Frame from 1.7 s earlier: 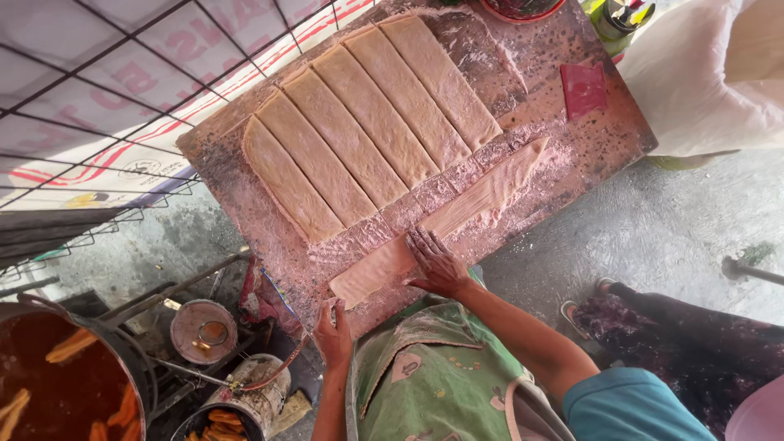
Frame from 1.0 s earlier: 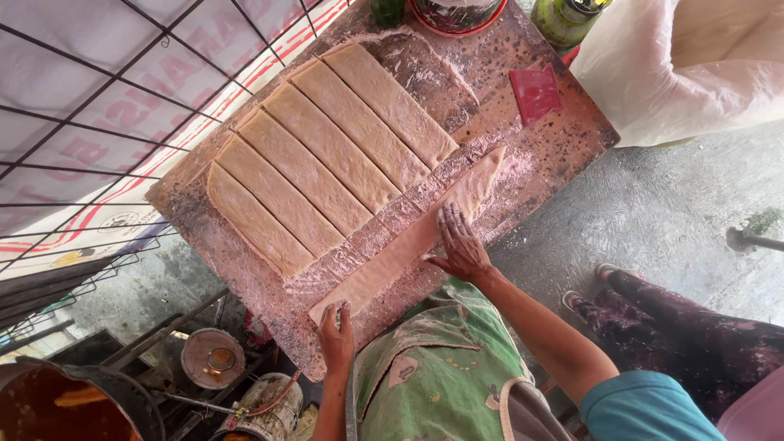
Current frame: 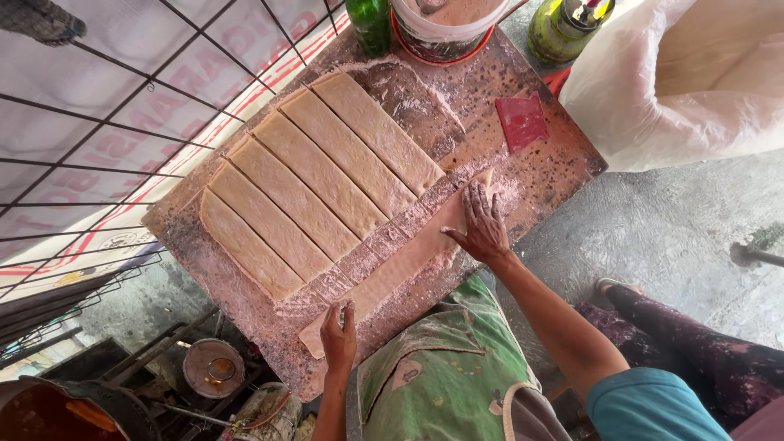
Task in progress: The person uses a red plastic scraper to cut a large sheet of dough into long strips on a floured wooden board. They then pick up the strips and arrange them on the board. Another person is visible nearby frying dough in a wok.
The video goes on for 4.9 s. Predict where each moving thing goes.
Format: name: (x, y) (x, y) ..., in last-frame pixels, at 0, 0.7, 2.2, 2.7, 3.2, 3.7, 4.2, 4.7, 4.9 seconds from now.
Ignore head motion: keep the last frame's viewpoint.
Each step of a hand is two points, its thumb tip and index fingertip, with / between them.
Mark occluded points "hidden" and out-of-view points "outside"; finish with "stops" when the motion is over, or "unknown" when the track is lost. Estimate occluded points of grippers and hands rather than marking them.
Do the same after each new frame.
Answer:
long tapered dough strip: (398, 266) (401, 265) (379, 274) (378, 267) (384, 261) (385, 265) (391, 273) stops
left hand: (349, 304)/(338, 300) (352, 309)/(346, 305) (359, 336)/(347, 311) (374, 320)/(360, 292) (347, 331)/(337, 304) (337, 334)/(324, 316) (318, 346)/(311, 343) (330, 321)/(317, 320) (321, 326)/(308, 324)
right hand: (442, 232)/(470, 188) (430, 274)/(441, 224) (371, 333)/(363, 292) (375, 314)/(379, 267) (375, 306)/(378, 259) (391, 280)/(402, 233) (357, 343)/(346, 301) (347, 363)/(333, 321) (344, 368)/(328, 325)

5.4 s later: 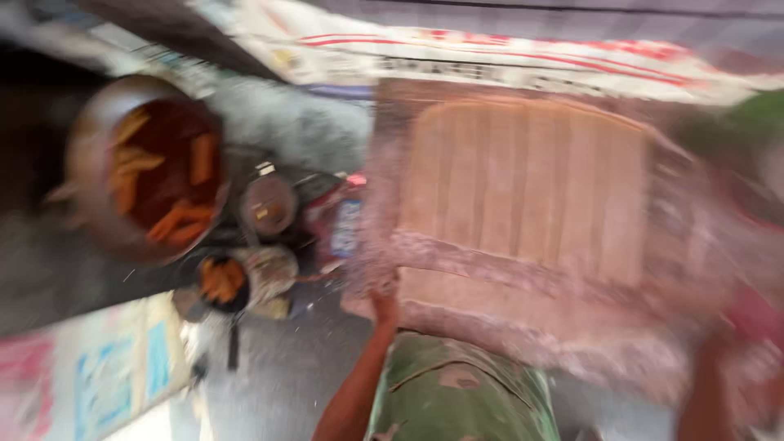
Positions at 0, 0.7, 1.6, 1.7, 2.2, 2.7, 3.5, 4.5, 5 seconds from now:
red plastic scraper: (753, 312) hidden (454, 292) (457, 289) (480, 279) (472, 287) (485, 282) (503, 291) (491, 283)

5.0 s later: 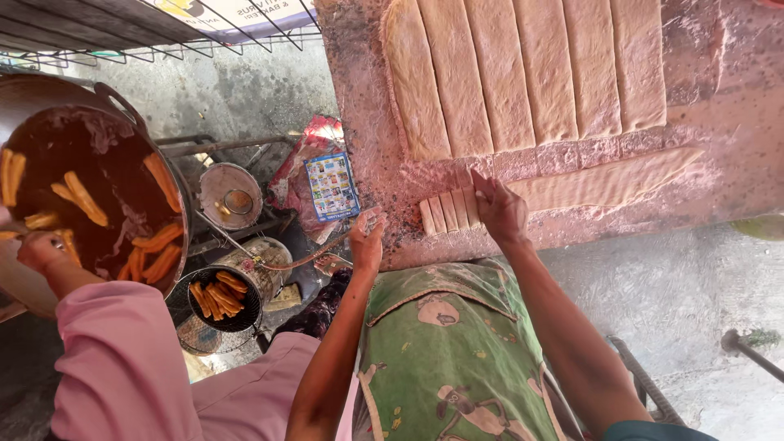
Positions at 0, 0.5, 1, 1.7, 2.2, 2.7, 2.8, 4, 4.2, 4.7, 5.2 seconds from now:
red plastic scraper: (479, 187) (493, 193) (507, 191) (513, 187) (520, 184) (520, 177) (519, 174) (544, 174) (558, 178) (548, 169) (576, 180)
left hand: (383, 217)/(380, 208) (384, 217)/(381, 207) (384, 215)/(381, 204) (384, 215)/(381, 204) (384, 213)/(382, 204) (384, 213)/(380, 204) (383, 212)/(380, 203) (381, 209)/(370, 202) (381, 207)/(371, 198) (380, 204)/(363, 198) (380, 199)/(365, 193)
right hand: (486, 192)/(493, 184) (494, 196)/(504, 183) (505, 196)/(517, 186) (514, 191)/(524, 184) (518, 182)/(527, 171) (519, 182)/(525, 176) (524, 177)/(530, 168) (545, 179)/(551, 170) (555, 177)/(564, 169) (558, 178)/(564, 168) (575, 183)/(582, 178)

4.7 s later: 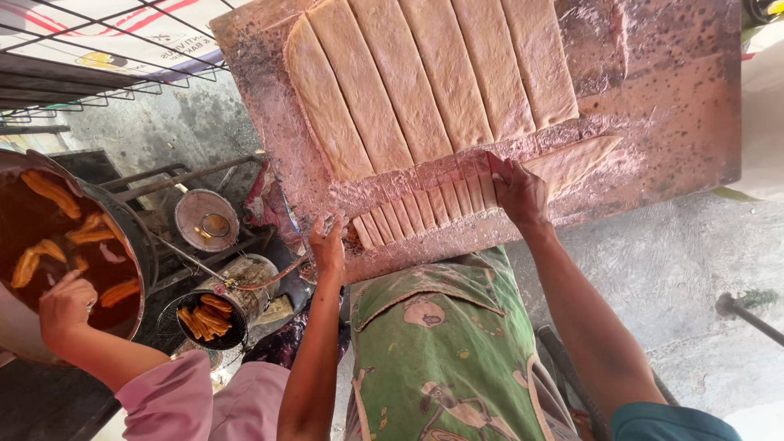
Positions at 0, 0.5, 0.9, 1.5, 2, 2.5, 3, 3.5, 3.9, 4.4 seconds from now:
red plastic scraper: (495, 169) (521, 177) (533, 174) (551, 175) (551, 214) (538, 235) (585, 240) (775, 298) (783, 280) (703, 210)
thin dough scrap: hidden hidden hidden hidden (531, 226) (531, 226) (531, 226) (545, 235) outside hidden
left hand: (340, 217)/(326, 212) (339, 213)/(326, 207) (333, 204)/(320, 197) (367, 219)/(359, 209) (397, 250)/(391, 241) (405, 301)/(397, 292) (491, 304)/(483, 295) (546, 251)/(546, 239) outside (585, 242)/(584, 233)
right hand: (504, 177)/(510, 166) (520, 181)/(527, 174) (533, 176)/(549, 159) (549, 172)/(562, 160) (552, 218)/(552, 212) (539, 238)/(534, 229) (588, 244)/(587, 237) (776, 300)/(772, 286) (782, 291)/(783, 282) (702, 214)/(703, 205)

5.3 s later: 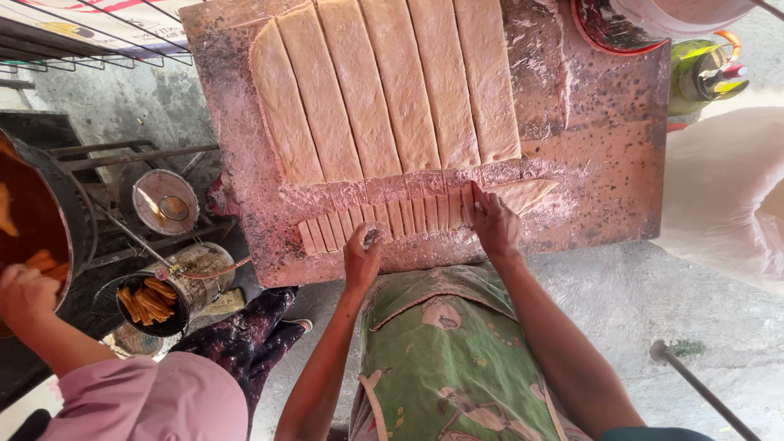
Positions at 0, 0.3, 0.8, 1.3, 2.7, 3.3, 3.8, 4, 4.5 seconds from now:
red plastic scraper: (478, 198) (502, 196) (494, 181) (511, 195) (570, 205) (581, 220) (566, 172) (569, 157) (550, 195)
left hand: (379, 240)/(366, 224) (381, 228)/(367, 211) (382, 231)/(368, 218) (383, 232)/(370, 217) (388, 228)/(382, 215) (388, 221)/(373, 204) stops
right hand: (477, 202)/(485, 193) (496, 200)/(510, 188) (498, 192)/(507, 185) (506, 199)/(520, 185) (556, 205)/(564, 206) (563, 220)/(576, 219) (557, 173)/(561, 171) (562, 164)/(564, 161) (537, 194)/(545, 205)

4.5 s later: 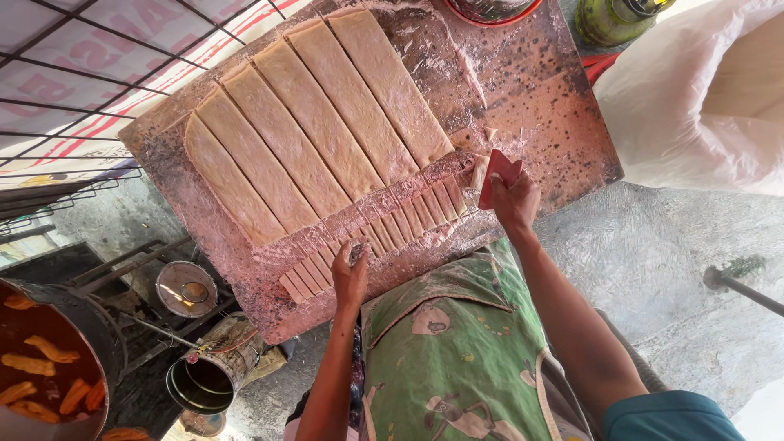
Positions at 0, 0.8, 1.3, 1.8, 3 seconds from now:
red plastic scraper: (497, 176) (509, 176) (563, 122) (589, 99) (589, 99)
left hand: (366, 255)/(350, 242) (361, 254)/(342, 243) (413, 221)/(411, 213) (530, 147)/(529, 133) (558, 198)/(555, 197)
right hand: (494, 177)/(506, 184) (505, 173)/(516, 174) (559, 119)/(569, 115) (618, 159)/(649, 129) (563, 161)/(558, 149)

